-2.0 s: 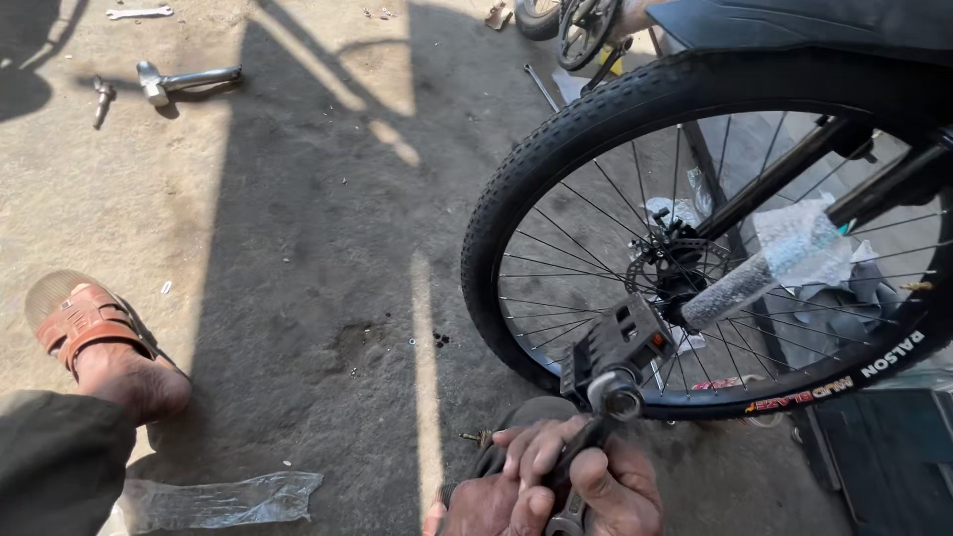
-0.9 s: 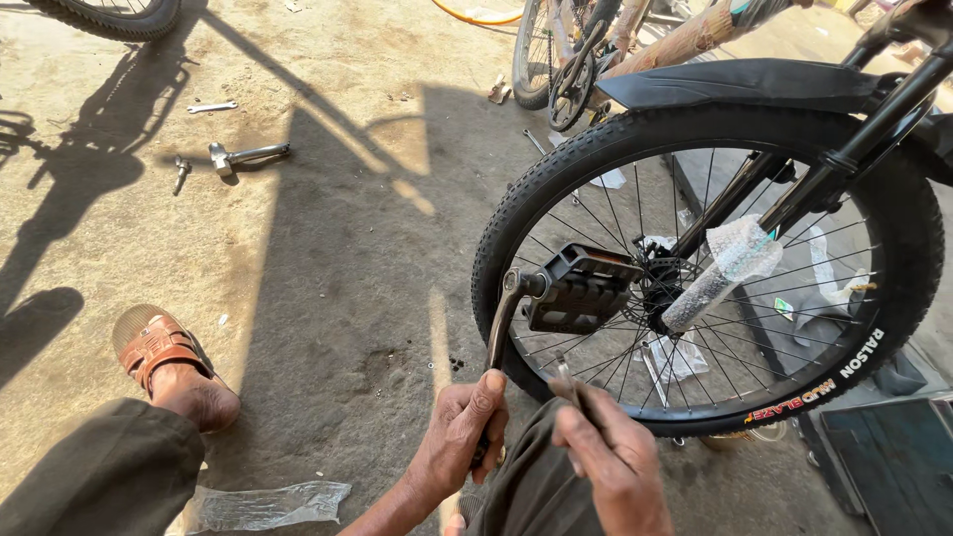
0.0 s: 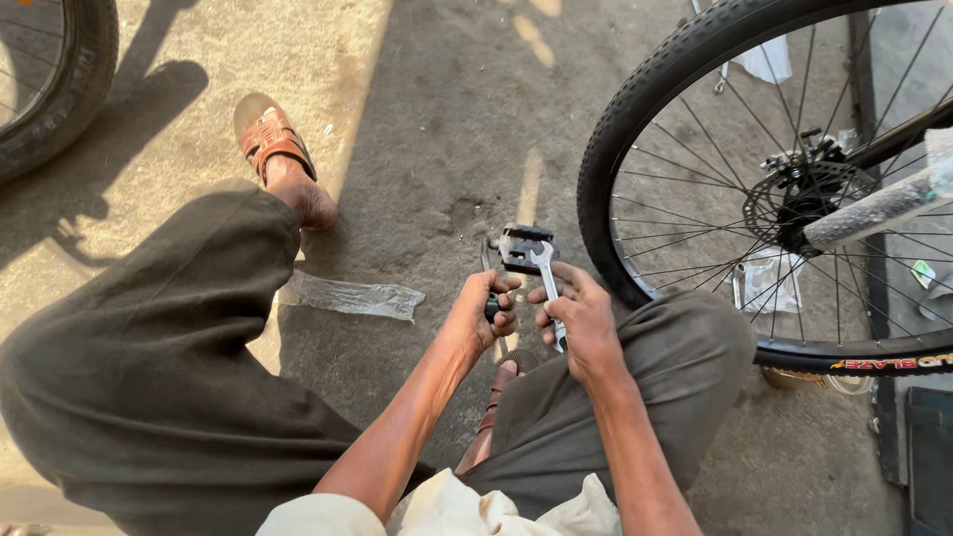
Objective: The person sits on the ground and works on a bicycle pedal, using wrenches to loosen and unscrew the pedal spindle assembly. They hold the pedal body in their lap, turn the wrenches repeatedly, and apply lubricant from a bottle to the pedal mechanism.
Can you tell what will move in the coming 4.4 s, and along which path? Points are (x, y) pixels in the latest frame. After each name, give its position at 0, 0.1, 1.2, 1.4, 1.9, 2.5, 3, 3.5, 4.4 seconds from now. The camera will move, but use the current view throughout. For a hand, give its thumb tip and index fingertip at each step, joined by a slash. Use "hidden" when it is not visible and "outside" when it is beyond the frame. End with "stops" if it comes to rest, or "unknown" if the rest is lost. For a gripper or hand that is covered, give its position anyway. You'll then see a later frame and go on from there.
black crank arm: (490, 283) (476, 316) (450, 284) (448, 281) hidden hidden hidden hidden hidden
black bicycle pedal: (526, 249) (496, 295) (479, 307) (477, 307) (480, 309) (474, 353) (482, 364) (484, 359) (514, 287)
silver open-ended wrench: (551, 295) (531, 281) hidden hidden hidden hidden hidden hidden hidden
left hand: (504, 284)/(516, 281) (484, 301)/(490, 303) (459, 198)/(465, 244) (459, 196)/(463, 240) (468, 206)/(461, 238) (458, 239)/(465, 259) (466, 246)/(473, 267) (471, 240)/(475, 259) (488, 251)/(459, 229)
right hand: (548, 303)/(544, 268) (532, 300)/(527, 271) (484, 290)/(484, 296) (476, 288)/(472, 295) (447, 269)/(450, 281) (463, 279)/(455, 289) (470, 277)/(463, 294) (481, 287)/(480, 299) (506, 273)/(497, 284)

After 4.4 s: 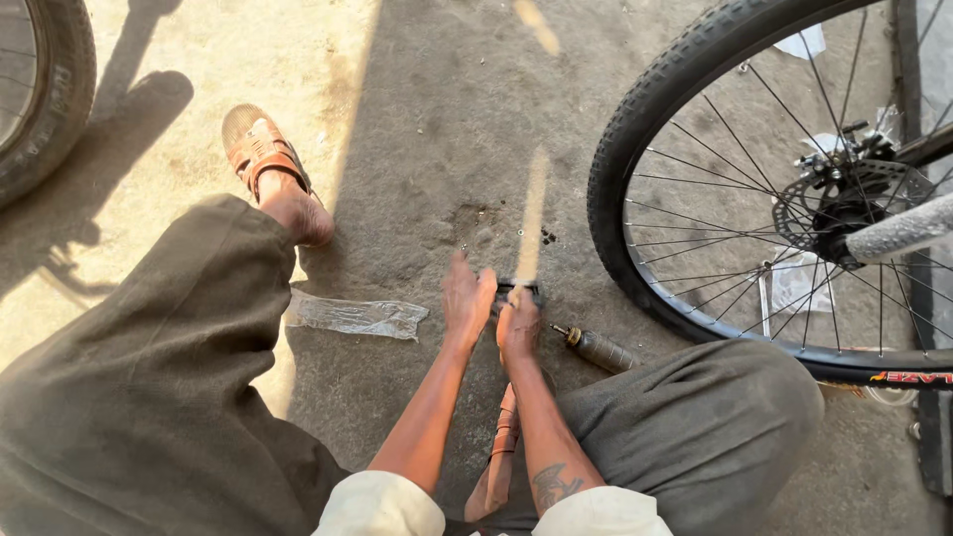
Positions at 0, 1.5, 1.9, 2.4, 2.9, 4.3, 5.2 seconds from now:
black crank arm: hidden (481, 255) (513, 271) (547, 290) (544, 288) (462, 280) (419, 367)
black bicycle pedal: (517, 293) (575, 114) (671, 202) (684, 223) (648, 229) (544, 237) (512, 407)
silver open-ended wrench: hidden (606, 255) (598, 256) (578, 253) (575, 261) (496, 289) (576, 359)
left hand: (489, 257)/(459, 234) (457, 250)/(477, 303) (496, 309)/(501, 356) (546, 332)/(542, 348) (542, 325)/(531, 331) (455, 307)/(448, 313) (398, 398)/(367, 372)
right hand: (509, 278)/(500, 289) (614, 260)/(610, 248) (616, 260)/(613, 245) (579, 262)/(564, 254) (585, 266)/(539, 261) (498, 295)/(472, 303) (572, 372)/(565, 335)

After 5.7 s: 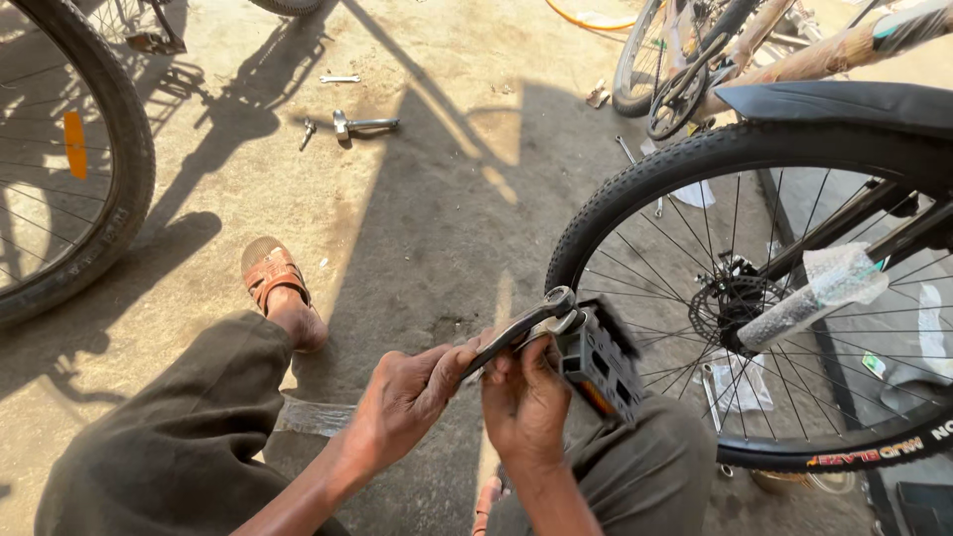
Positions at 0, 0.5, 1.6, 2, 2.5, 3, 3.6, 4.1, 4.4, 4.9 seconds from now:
black crank arm: (491, 347) (453, 336) (455, 319) (444, 317) (487, 391) (462, 339) (460, 349) (468, 333) (446, 332) (456, 377)
black bicycle pedal: (600, 362) (508, 351) (529, 309) (490, 297) (568, 401) (549, 339) (522, 358) (544, 345) (517, 334) (539, 406)
silver open-ended wrench: (514, 345) (576, 321) (471, 319) (510, 335) (567, 326) (476, 331) (594, 317) (493, 342) (524, 373) (608, 344)
left hand: (464, 354)/(455, 387) (425, 351)/(398, 359) (451, 338)/(443, 337) (442, 343)/(403, 353) (481, 413)/(439, 411) (447, 366)/(434, 364) (448, 377)/(406, 375) (455, 360)/(430, 358) (439, 353)/(399, 360) (445, 401)/(394, 409)
right hand: (538, 330)/(510, 331) (613, 319)/(607, 307) (480, 336)/(442, 338) (518, 359)/(516, 327) (563, 268)/(547, 268) (447, 322)/(428, 344) (638, 299)/(629, 293) (465, 323)/(440, 336) (523, 410)/(517, 375) (655, 308)/(642, 310)

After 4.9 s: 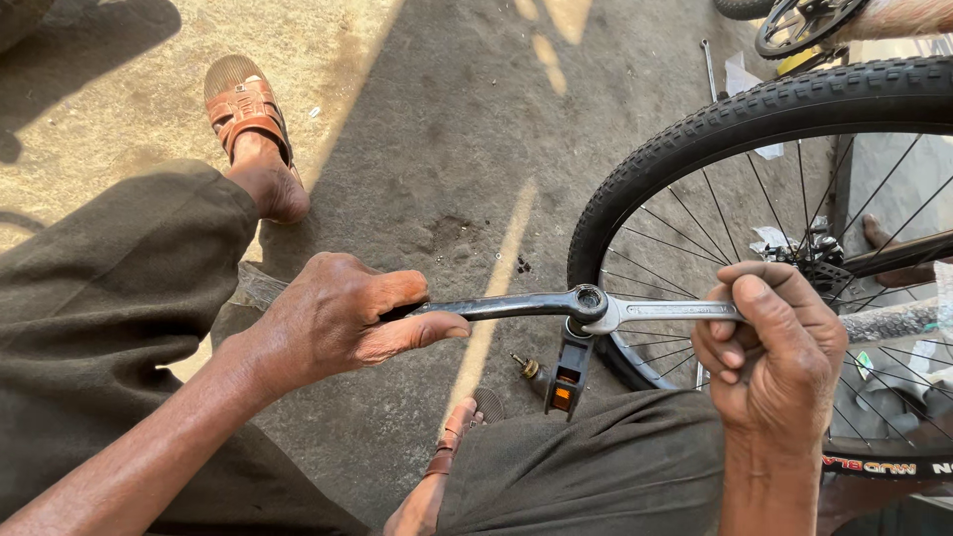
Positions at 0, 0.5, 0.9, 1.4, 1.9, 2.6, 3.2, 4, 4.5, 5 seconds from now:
black crank arm: (469, 310) (482, 316) (466, 277) (442, 262) (458, 220) (448, 205) (440, 225) (431, 283) (432, 288) (414, 204)
black bicycle pedal: (569, 372) (610, 381) (571, 320) (509, 300) (535, 259) (501, 201) (491, 218) (490, 329) (494, 365) (484, 237)
silver open-ended wrench: (670, 311) (635, 274) (494, 302) (597, 264) (460, 268) (518, 251) (554, 253) (453, 265) (456, 308) (461, 266)
left hand: (451, 338)/(383, 330) (458, 347)/(396, 346) (451, 309)/(448, 299) (431, 286)/(375, 282) (446, 239)/(409, 251) (447, 229)/(399, 251) (434, 251)/(386, 253) (418, 302)/(372, 298) (402, 295)/(383, 299) (392, 235)/(352, 232)
right hand: (754, 286)/(733, 282) (691, 208)/(647, 239) (465, 284)/(434, 294) (648, 243)/(633, 245) (433, 237)/(418, 263) (525, 270)/(513, 271) (580, 260)/(577, 255) (406, 227)/(392, 236) (398, 271)/(361, 300) (444, 292)/(408, 281)

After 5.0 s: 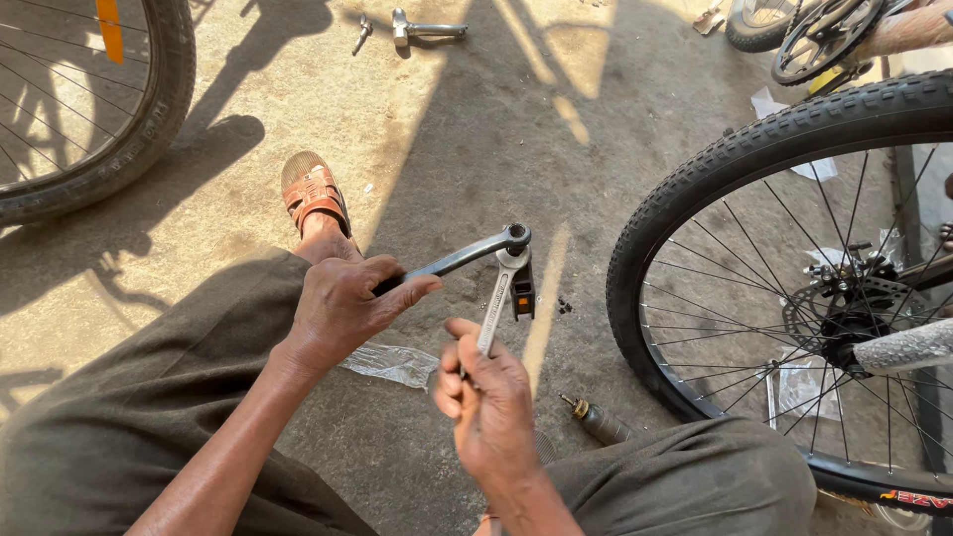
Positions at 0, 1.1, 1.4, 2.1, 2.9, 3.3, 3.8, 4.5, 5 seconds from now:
black crank arm: (450, 262) (467, 317) (476, 329) (480, 334) (409, 272) (382, 264) (379, 257) (434, 525) outside
black bicycle pedal: (521, 284) (440, 270) (440, 270) (440, 270) (440, 270) (434, 266) (442, 285) outside outside
silver open-ended wrench: (493, 313) hidden hidden hidden (469, 341) stops
left hand: (432, 290)/(398, 291) (457, 345)/(423, 325) (466, 354)/(430, 335) (470, 362)/(436, 345) (417, 290)/(420, 262) (382, 262)/(393, 253) (384, 255)/(385, 250) outside/(477, 497) outside
right hand: (480, 337)/(448, 330) (589, 296)/(583, 277) (564, 312)/(574, 284) (593, 289)/(596, 277) (456, 261)/(475, 261) (451, 271)/(469, 266) (476, 282)/(474, 266) outside outside

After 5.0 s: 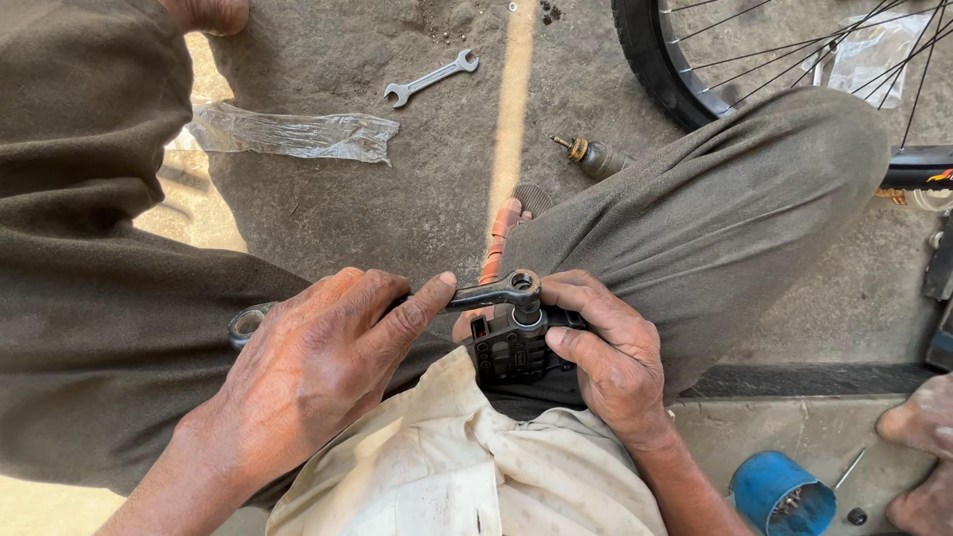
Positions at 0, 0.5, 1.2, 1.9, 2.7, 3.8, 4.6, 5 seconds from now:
black crank arm: (395, 305) (408, 327) (406, 334) (396, 338) (410, 346) (409, 348) (410, 352) (402, 347)
black bicycle pedal: (523, 347) (522, 353) (522, 357) (507, 357) (510, 369) stops
left hand: (394, 356)/(446, 276) (401, 378)/(461, 293) (399, 382)/(461, 296) (394, 388)/(450, 306) (401, 388)/(462, 322) (403, 391)/(461, 325) (402, 405)/(462, 330) (395, 387)/(460, 321)
right hand: (559, 340)/(534, 294) (543, 337)/(524, 300) (539, 345)/(521, 322) (522, 362)/(519, 333) (531, 388)/(520, 352) (536, 374)/(514, 350) (525, 376)/(520, 353) (525, 355)/(502, 345)

